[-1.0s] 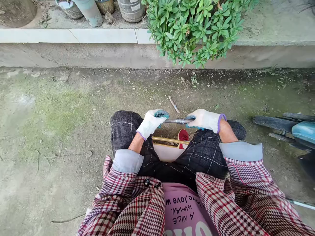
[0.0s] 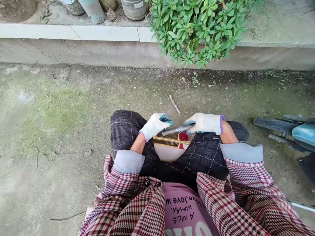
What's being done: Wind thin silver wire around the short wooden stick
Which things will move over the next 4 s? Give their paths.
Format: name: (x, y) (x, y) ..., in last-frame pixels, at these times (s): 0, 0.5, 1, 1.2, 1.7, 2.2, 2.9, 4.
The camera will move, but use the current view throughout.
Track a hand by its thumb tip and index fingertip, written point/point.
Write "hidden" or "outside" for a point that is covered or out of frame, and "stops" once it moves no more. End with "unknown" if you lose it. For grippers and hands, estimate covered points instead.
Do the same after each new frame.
short wooden stick: (182, 129) (183, 120) (179, 108) (185, 106) (200, 102) (196, 105) (176, 115) (171, 125)
thin silver wire: (179, 130) (179, 120) (176, 106) (181, 103) (197, 95) (192, 98) (171, 112) (164, 119)
left hand: (171, 124)/(170, 124) (167, 118)/(168, 116) (166, 113)/(169, 110) (156, 110)/(162, 109) (173, 128)/(176, 128) (167, 116)/(182, 127) (176, 109)/(170, 114) (167, 126)/(165, 127)
right hand: (189, 133)/(191, 132) (188, 124)/(189, 124) (180, 115)/(174, 102) (181, 112)/(181, 96) (195, 102)/(198, 87) (190, 106)/(190, 92) (178, 122)/(173, 106) (179, 130)/(175, 135)

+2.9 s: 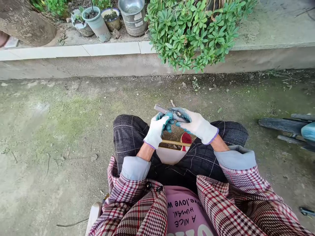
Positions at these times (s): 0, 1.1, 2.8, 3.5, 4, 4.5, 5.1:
short wooden stick: (175, 117) (170, 126) (169, 119) (167, 119) (163, 117) (167, 109) (180, 105)
thin silver wire: (170, 115) (163, 121) (156, 115) (154, 115) (152, 114) (161, 106) (175, 100)
left hand: (174, 112)/(170, 116) (166, 127)/(165, 128) (161, 111)/(162, 120) (160, 111)/(161, 119) (160, 111)/(159, 116) (171, 108)/(166, 110) (173, 116)/(173, 118)
right hand: (177, 124)/(172, 109) (177, 130)/(175, 136) unknown

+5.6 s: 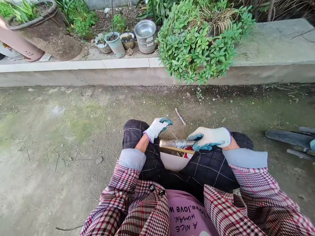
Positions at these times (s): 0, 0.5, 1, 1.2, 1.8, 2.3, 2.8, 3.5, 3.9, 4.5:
short wooden stick: (185, 144) (185, 130) (189, 117) (194, 116) (194, 121) (191, 122) (187, 130) (189, 130) (189, 131) (193, 134)
thin silver wire: (180, 144) (182, 130) (184, 114) (189, 112) (189, 118) (186, 118) (183, 127) (188, 127) (188, 131) (194, 132)
left hand: (170, 123)/(171, 124) (173, 131)/(173, 131) (175, 121)/(177, 124) (173, 118)/(178, 123) (177, 124)/(180, 124) (175, 126)/(174, 125) (168, 127)/(167, 127) (177, 138)/(177, 134) (184, 147)/(176, 141) (172, 135)/(173, 138)
right hand: (192, 149)/(194, 148) (194, 134)/(193, 133) (192, 124)/(195, 125) (193, 123)/(196, 124) (193, 130)/(193, 128) (189, 130)/(193, 130) (185, 143)/(194, 145) (172, 126)/(175, 121) (173, 133)/(176, 128) (178, 130)/(181, 130)

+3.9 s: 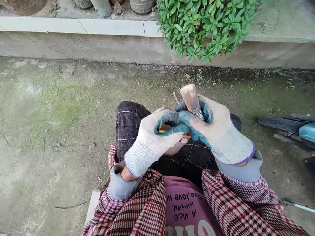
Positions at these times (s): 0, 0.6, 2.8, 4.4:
short wooden stick: (198, 114) (208, 117) (205, 118) (204, 123)
thin silver wire: (198, 114) (209, 115) (206, 120) (204, 125)
left hand: (192, 133)/(181, 127) (179, 119)/(178, 123) (181, 136)/(177, 129) (181, 138)/(178, 133)
right hand: (178, 116)/(181, 111) (189, 112)/(191, 113) (181, 122)/(189, 113) (181, 124)/(185, 118)

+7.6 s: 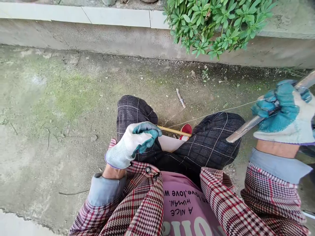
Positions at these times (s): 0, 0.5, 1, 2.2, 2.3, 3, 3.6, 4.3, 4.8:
short wooden stick: (271, 109) (262, 111) (257, 112) (194, 108) (194, 107) (198, 106) (191, 115) (194, 73) (193, 100)
thin silver wire: (221, 111) (223, 111) (210, 112) (191, 105) (191, 104) (194, 103) (187, 115) (190, 71) (188, 101)
left hand: (157, 136)/(157, 135) (150, 133)/(152, 130) unknown

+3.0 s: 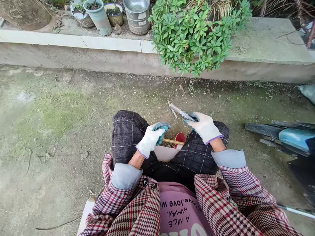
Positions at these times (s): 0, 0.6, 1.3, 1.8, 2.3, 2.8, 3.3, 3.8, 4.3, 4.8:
short wooden stick: (187, 116) (181, 125) (181, 89) (182, 111) (180, 101) (175, 99) (180, 92) (179, 91) (178, 95) (177, 93)
thin silver wire: (183, 114) (177, 125) (178, 88) (179, 113) (176, 100) (171, 97) (177, 90) (177, 90) (175, 92) (173, 90)
right hand: (185, 122)/(189, 121) (185, 131)/(186, 129) (180, 94)/(183, 96) (186, 114)/(185, 115) (183, 105)/(183, 105) (178, 102)/(176, 99) (180, 97)/(180, 96) (181, 97)/(179, 96) (181, 99)/(180, 97) (178, 98)/(176, 97)

